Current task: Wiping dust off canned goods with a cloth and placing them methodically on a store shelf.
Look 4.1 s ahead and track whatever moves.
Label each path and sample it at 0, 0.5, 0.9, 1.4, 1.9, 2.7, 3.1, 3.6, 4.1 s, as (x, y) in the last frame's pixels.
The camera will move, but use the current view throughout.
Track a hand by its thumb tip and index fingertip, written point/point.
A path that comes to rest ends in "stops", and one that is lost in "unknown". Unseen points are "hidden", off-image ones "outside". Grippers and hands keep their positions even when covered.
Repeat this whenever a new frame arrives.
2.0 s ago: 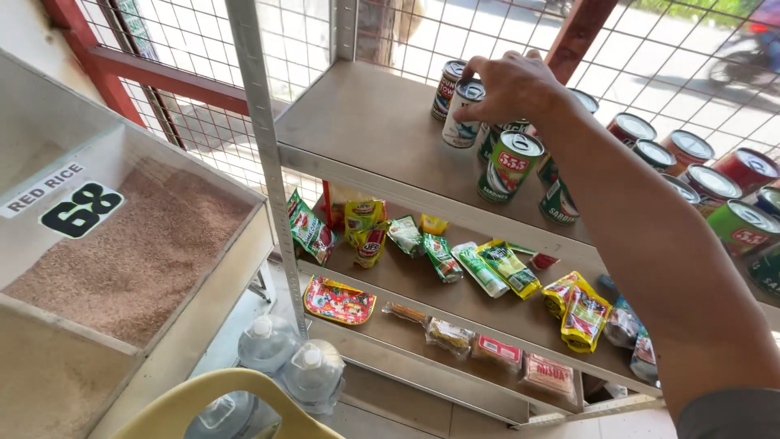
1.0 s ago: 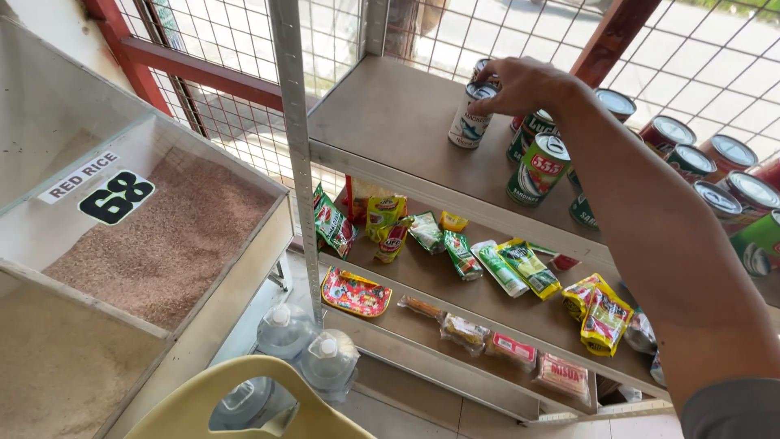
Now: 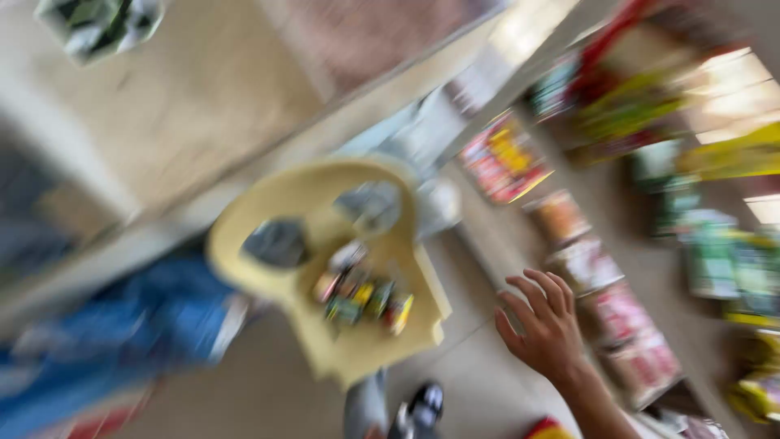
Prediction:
white Uni-Pak mackerel can: (347, 256) (347, 256) (339, 244) (367, 249) outside outside outside outside outside
gray and white cloth: hidden (403, 419) (394, 411) (378, 421) outside outside outside outside outside
right hand: (500, 305)/(502, 292) (368, 281)/(377, 262) (329, 265)/(361, 233) (355, 260)/(389, 239) outside outside outside outside outside

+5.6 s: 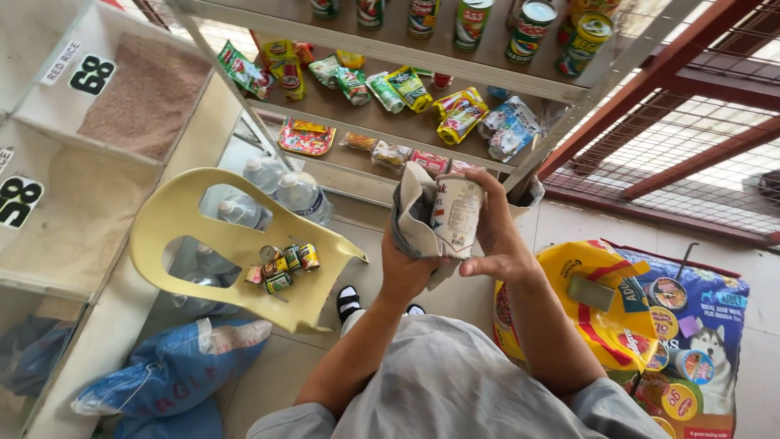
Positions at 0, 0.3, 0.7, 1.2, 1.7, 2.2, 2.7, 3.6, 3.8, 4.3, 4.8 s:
white Uni-Pak mackerel can: (456, 216) (422, 190) (349, 195) (346, 190) (344, 192) (383, 185) (421, 200) (426, 193) (396, 199) (312, 182) (277, 180)
gray and white cloth: (414, 219) (388, 198) (333, 178) (334, 164) (330, 170) (358, 174) (396, 176) (391, 187) (377, 177) (299, 194) (249, 189)
left hand: (453, 254)/(425, 223) (419, 241)/(401, 192) (343, 201)/(362, 193) (358, 208)/(354, 169) (348, 198)/(346, 187) (383, 216)/(379, 182) (426, 206)/(417, 194) (377, 183)/(402, 174) (354, 179)/(369, 163) (322, 226)/(291, 164) (272, 224)/(265, 171)
right hand: (454, 280)/(466, 168) (426, 187)/(424, 149) (331, 243)/(356, 136) (337, 220)/(335, 165) (322, 221)/(339, 150) (361, 222)/(377, 155) (398, 242)/(425, 170) (414, 226)/(433, 158) (382, 234)/(388, 160) (303, 189)/(319, 148) (289, 175)/(301, 152)

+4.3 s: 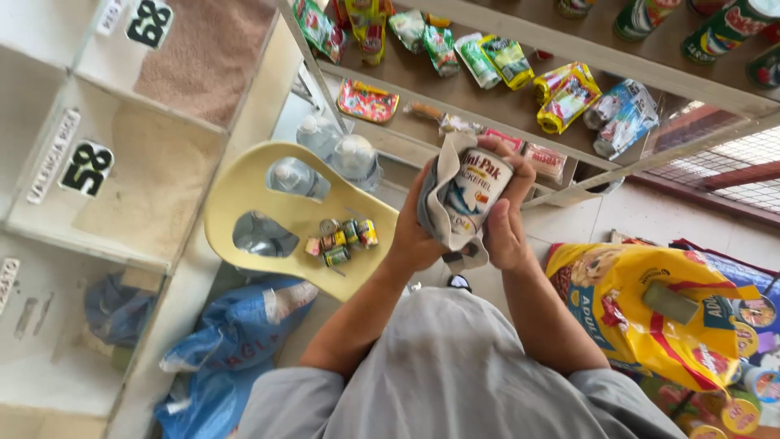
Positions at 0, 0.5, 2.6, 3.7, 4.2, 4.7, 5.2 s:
white Uni-Pak mackerel can: (473, 195) (442, 195) hidden hidden hidden hidden hidden
gray and white cloth: (441, 201) (387, 192) (306, 273) (383, 313) (379, 315) (380, 311) (377, 307)
yellow Argentina can: (367, 233) (367, 233) (367, 233) (367, 233) (367, 233) (367, 233) (358, 210)
small red-labeled can: (329, 228) (329, 228) (329, 228) (329, 228) (322, 199) (351, 233) (351, 233)
left hand: (468, 241)/(431, 163) (415, 236)/(408, 173) (306, 264)/(310, 269) (377, 305)/(378, 306) (374, 307)/(376, 308) (373, 302)/(376, 304) (372, 298)/(375, 299)
right hand: (487, 215)/(496, 159) (449, 186)/(454, 154) outside (352, 223)/(336, 193) (310, 197)/(312, 190) (361, 225)/(344, 195) (367, 222)/(351, 196)

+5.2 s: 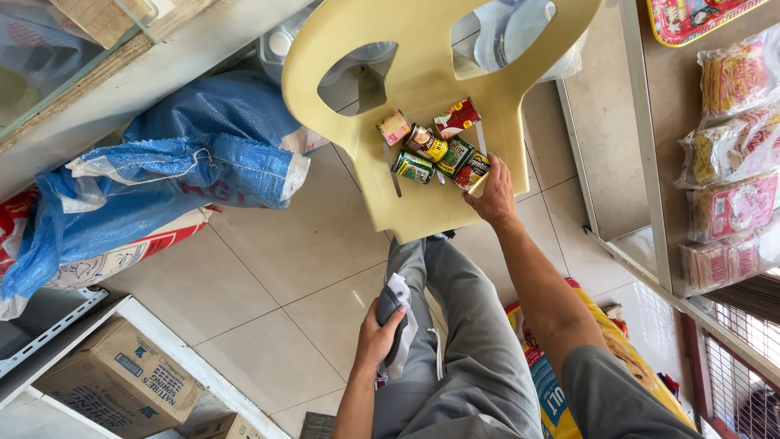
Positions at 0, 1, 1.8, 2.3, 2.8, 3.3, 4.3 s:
gray and white cloth: (395, 321) (563, 412) outside outside outside outside outside
yellow Argentina can: (472, 172) outside outside outside outside outside outside
left hand: (401, 309)/(397, 303) (576, 416)/(566, 336) outside outside outside outside outside
right hand: (466, 197)/(490, 154) (548, 414)/(655, 374) outside outside outside outside outside

